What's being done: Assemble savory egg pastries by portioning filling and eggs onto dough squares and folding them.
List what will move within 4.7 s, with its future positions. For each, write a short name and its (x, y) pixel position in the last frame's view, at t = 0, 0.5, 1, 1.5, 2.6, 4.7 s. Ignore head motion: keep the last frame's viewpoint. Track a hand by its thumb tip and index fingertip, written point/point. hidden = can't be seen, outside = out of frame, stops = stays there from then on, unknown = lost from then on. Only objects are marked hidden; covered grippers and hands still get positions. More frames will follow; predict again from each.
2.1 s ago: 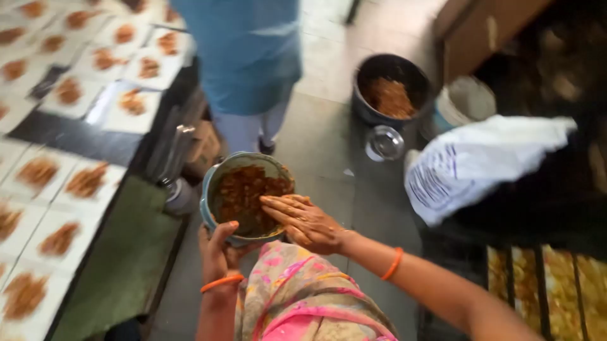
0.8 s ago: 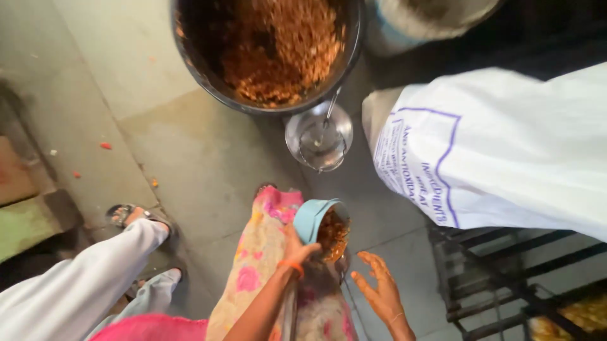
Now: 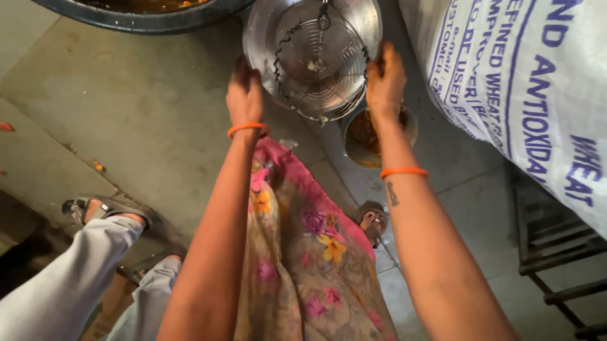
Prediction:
steel plate with wire skimmer: (312, 52) (350, 107) (380, 134) (407, 128) stops
left hand: (251, 78)/(243, 65) (298, 134)/(282, 119) (305, 111)/(307, 103) (341, 33)/(333, 41) (332, 22)/(325, 19) (340, 81)/(335, 78)
right hand: (372, 66)/(384, 43) (400, 122)/(413, 106) (392, 110)/(399, 84) (345, 37)/(341, 33) (334, 48)/(337, 42) (356, 54)/(356, 60)

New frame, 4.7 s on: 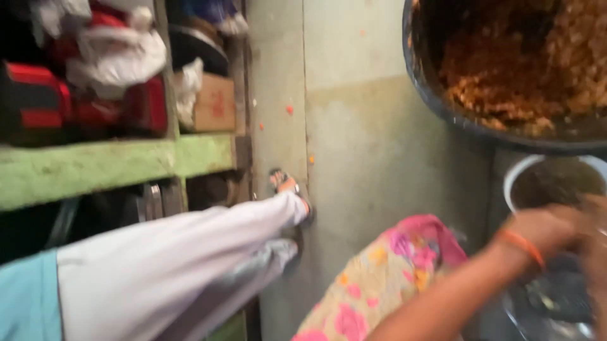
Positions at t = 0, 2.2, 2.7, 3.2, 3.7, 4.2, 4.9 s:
left hand: (567, 233)/(563, 228) (268, 305)/(258, 285) outside outside outside outside outside
right hand: (571, 214)/(564, 217) (432, 115)/(421, 82) outside outside outside outside outside

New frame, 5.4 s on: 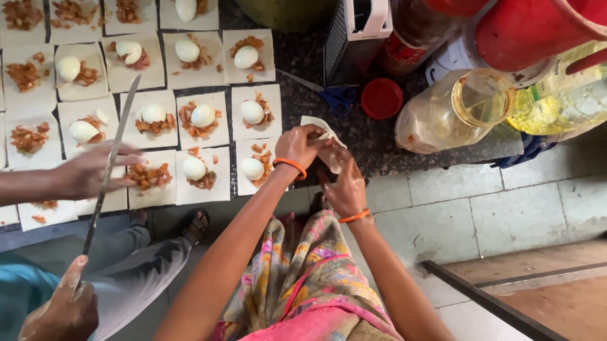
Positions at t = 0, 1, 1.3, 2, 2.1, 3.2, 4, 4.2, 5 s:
egg pastry dough square: (324, 142) (321, 136) (322, 140) (325, 146) (326, 147) hidden (364, 126) stops
egg pastry dough square: (256, 167) (256, 167) (256, 167) (256, 167) (256, 167) hidden (267, 149) (269, 145) (254, 145)
left hand: (330, 140)/(323, 136) (325, 148)/(327, 141) (326, 151)/(328, 143) (324, 152)/(316, 149) (323, 153)/(315, 151) outside (272, 145)/(270, 145) (272, 145)/(268, 147) (272, 158)/(263, 148)
right hand: (326, 168)/(341, 150) (345, 146)/(348, 140) (330, 125)/(330, 113) (350, 156)/(330, 153) (353, 159)/(332, 156) (200, 19)/(200, 3) (279, 165)/(276, 149) (283, 178)/(276, 159) (270, 151)/(266, 144)

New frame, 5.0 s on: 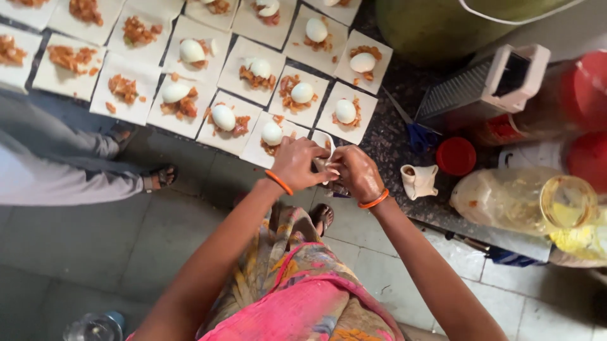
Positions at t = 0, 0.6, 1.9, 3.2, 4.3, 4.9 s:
egg pastry dough square: (323, 153) (332, 158) (395, 158) (397, 150) stops
egg pastry dough square: (346, 112) (346, 112) (346, 112) (351, 107) (358, 123) (360, 137)
left hand: (331, 172)/(326, 158) (333, 172)/(322, 156) (326, 133)/(310, 127) (352, 115)/(348, 112) (355, 127)/(347, 122) (343, 85)/(327, 79)
right hand: (334, 166)/(335, 158) (330, 144)/(327, 135) (388, 138)/(390, 121) (360, 136)/(362, 124) (375, 153)/(361, 130) (381, 94)/(385, 77)

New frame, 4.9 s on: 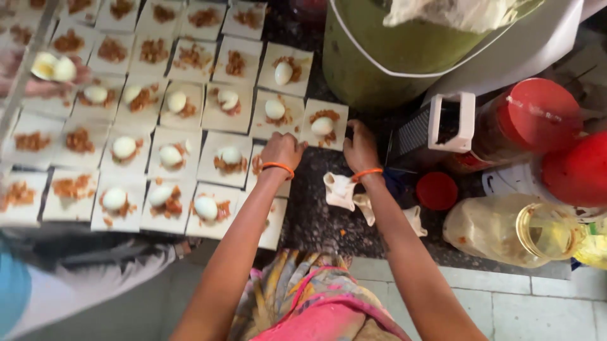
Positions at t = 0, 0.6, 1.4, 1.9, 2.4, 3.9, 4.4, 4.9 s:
egg pastry dough square: (340, 190) (340, 190) (340, 190) (340, 190) (340, 190) (341, 175) (348, 177) (348, 177)
egg pastry dough square: (270, 224) (270, 224) (270, 224) (270, 224) (270, 224) (270, 224) (253, 222) (255, 222)
left hand: (310, 145)/(296, 143) (313, 131)/(314, 127) (326, 124)/(323, 124) (329, 127)/(325, 126) (331, 133)/(333, 130) (247, 217)/(230, 216) (230, 240)/(229, 227) (246, 232)/(247, 225)
right hand: (349, 143)/(348, 128) (343, 117)/(349, 113) (337, 140)/(342, 122) (340, 145)/(347, 141) (340, 115)/(337, 109) (329, 196)/(316, 181) (284, 208)/(292, 191) (286, 199)/(287, 191)

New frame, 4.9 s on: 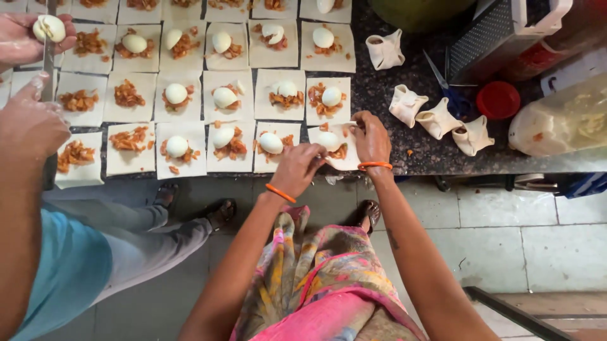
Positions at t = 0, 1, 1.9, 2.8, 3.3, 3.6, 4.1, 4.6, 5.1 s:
egg pastry dough square: (334, 147) (335, 143) (340, 139) (344, 142) (396, 142) (408, 139) stops
left hand: (321, 161)/(322, 155) (333, 138)/(329, 139) (348, 153)/(340, 141) (339, 148)/(330, 148) (386, 147)/(376, 146) (335, 128)/(315, 129) (314, 116)/(317, 111) (308, 121)/(316, 117) (330, 93)/(326, 88)
right hand: (351, 129)/(351, 121) (341, 146)/(342, 136) (347, 146)/(345, 133) (365, 148)/(346, 146) (425, 116)/(403, 110) (380, 99)/(371, 85) (336, 96)/(332, 85) (335, 94)/(335, 84) (345, 88)/(347, 77)

